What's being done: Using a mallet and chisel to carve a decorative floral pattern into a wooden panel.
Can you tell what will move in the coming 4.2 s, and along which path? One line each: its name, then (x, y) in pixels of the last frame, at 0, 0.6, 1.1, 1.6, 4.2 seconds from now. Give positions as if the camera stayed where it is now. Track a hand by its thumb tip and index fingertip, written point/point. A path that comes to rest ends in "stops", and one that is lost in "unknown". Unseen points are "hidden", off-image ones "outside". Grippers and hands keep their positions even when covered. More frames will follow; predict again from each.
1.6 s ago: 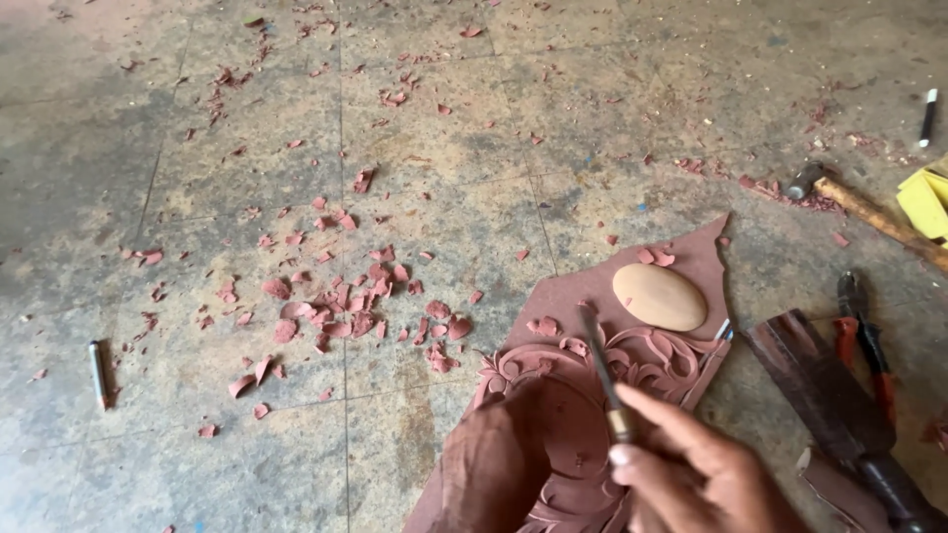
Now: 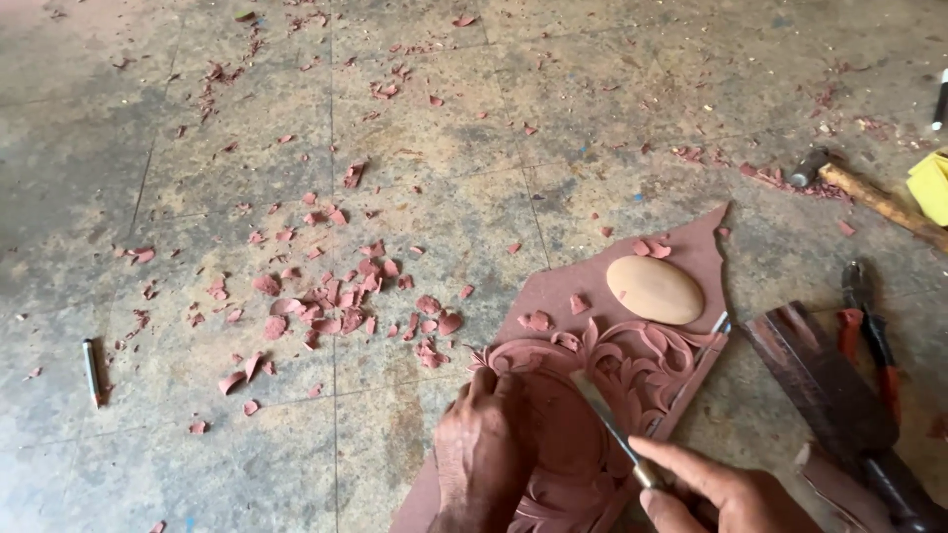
carving chisel with brass ferrule: (628, 449) (654, 429) (597, 447) (619, 435) (622, 393)
left hand: (514, 413)/(516, 385) (600, 474)/(605, 437) (599, 484)/(588, 437) unknown
right hand: (652, 504)/(638, 456) (674, 488)/(666, 440) (648, 498)/(621, 459) (661, 493)/(633, 440) (663, 409)/(632, 389)

